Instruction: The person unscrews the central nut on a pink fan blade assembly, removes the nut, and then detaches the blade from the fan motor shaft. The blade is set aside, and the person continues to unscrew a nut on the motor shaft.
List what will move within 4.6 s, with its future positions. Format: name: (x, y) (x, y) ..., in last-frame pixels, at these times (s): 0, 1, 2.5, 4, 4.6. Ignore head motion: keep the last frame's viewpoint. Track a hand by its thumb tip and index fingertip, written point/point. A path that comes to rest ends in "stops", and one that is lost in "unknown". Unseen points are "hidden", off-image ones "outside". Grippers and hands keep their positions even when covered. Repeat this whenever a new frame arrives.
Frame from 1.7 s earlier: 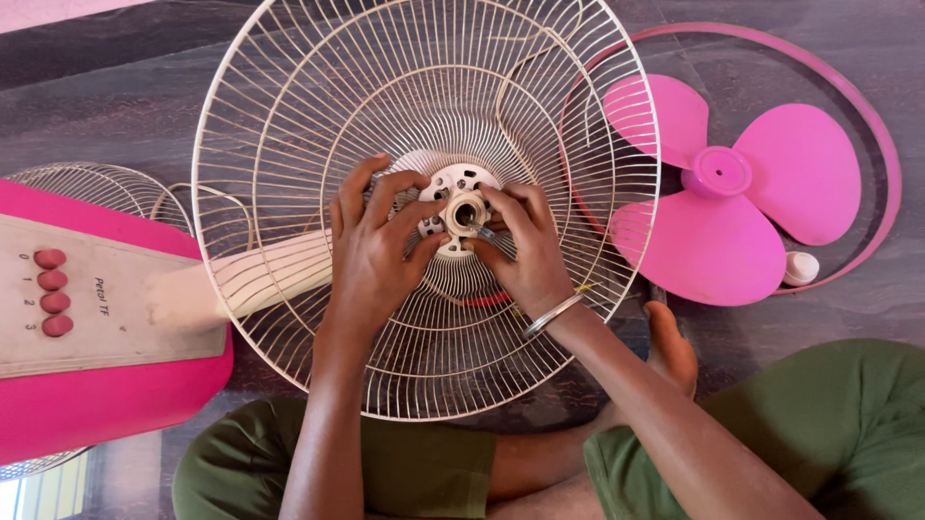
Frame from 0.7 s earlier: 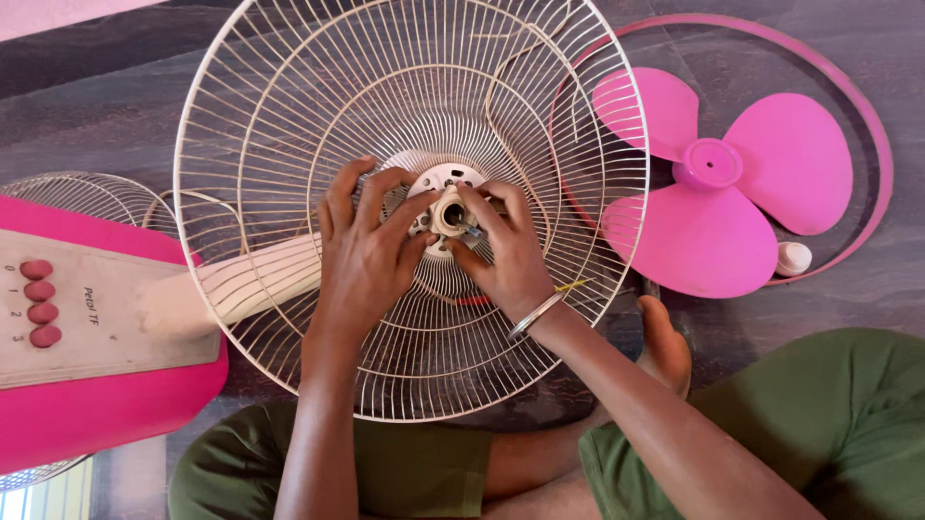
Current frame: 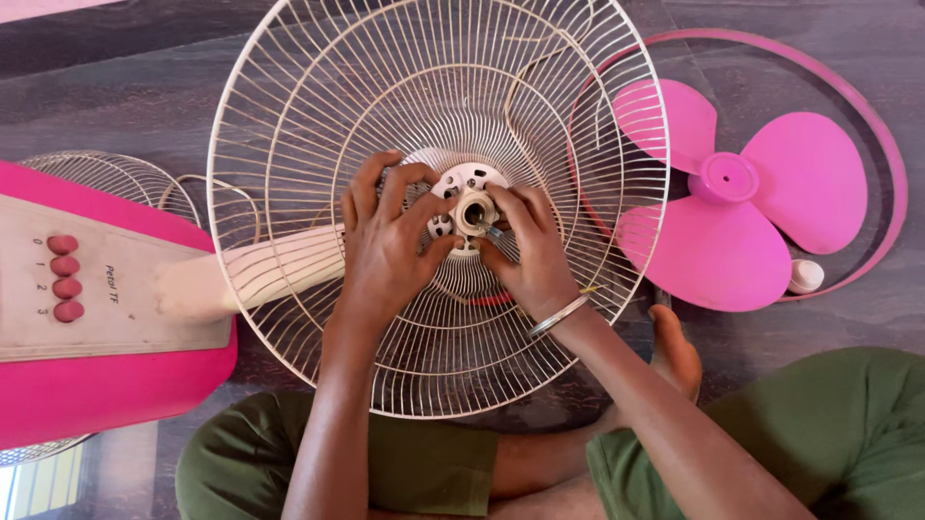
left hand: (456, 246)/(451, 210) (464, 243)/(460, 194) (456, 251)/(445, 215) (449, 246)/(458, 211) (452, 248)/(456, 214)
right hand: (477, 246)/(487, 187) (470, 250)/(487, 179) (478, 255)/(483, 191) (464, 263)/(493, 216) (463, 268)/(501, 215)

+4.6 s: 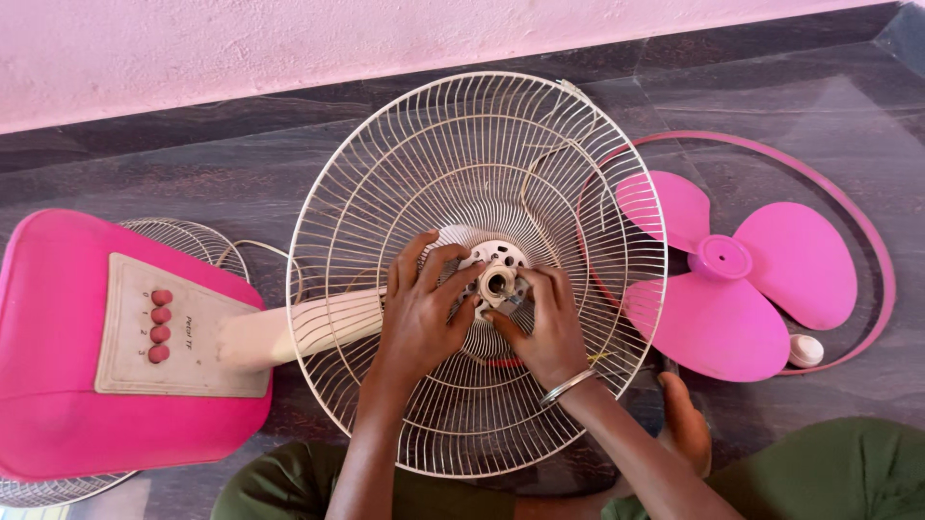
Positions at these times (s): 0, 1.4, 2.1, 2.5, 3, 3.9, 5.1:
left hand: (474, 299)/(480, 269) (478, 308)/(469, 288) (479, 306)/(468, 299) (484, 301)/(479, 262) (478, 294)/(485, 260) (483, 298)/(477, 267) (481, 292)/(484, 253)
right hand: (483, 318)/(519, 271) (487, 309)/(502, 260) (506, 311)/(501, 260) (501, 315)/(520, 251) (488, 311)/(516, 263) (501, 304)/(517, 250) (496, 310)/(518, 238)

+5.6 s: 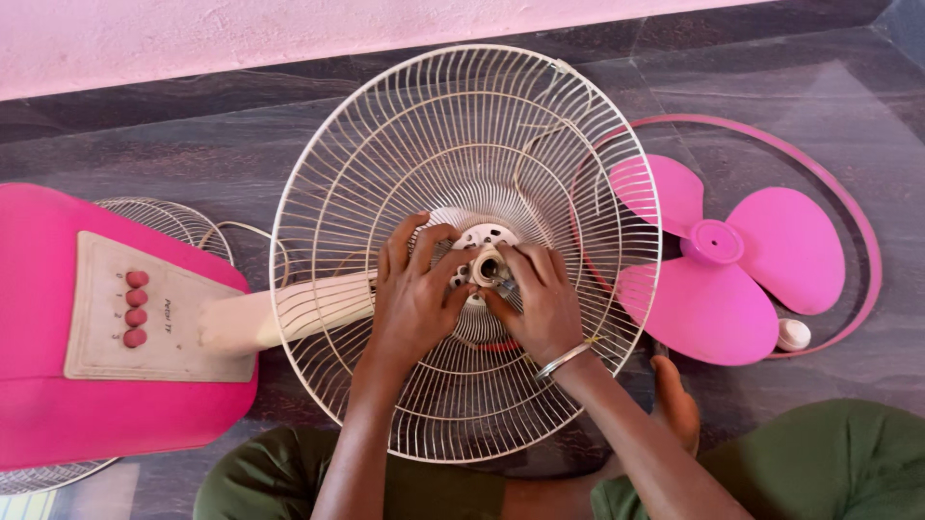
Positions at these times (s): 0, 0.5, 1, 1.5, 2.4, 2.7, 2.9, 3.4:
right hand: (481, 294)/(500, 244) (484, 301)/(506, 244) (482, 306)/(504, 240) (501, 295)/(493, 239) (487, 300)/(492, 244) stops

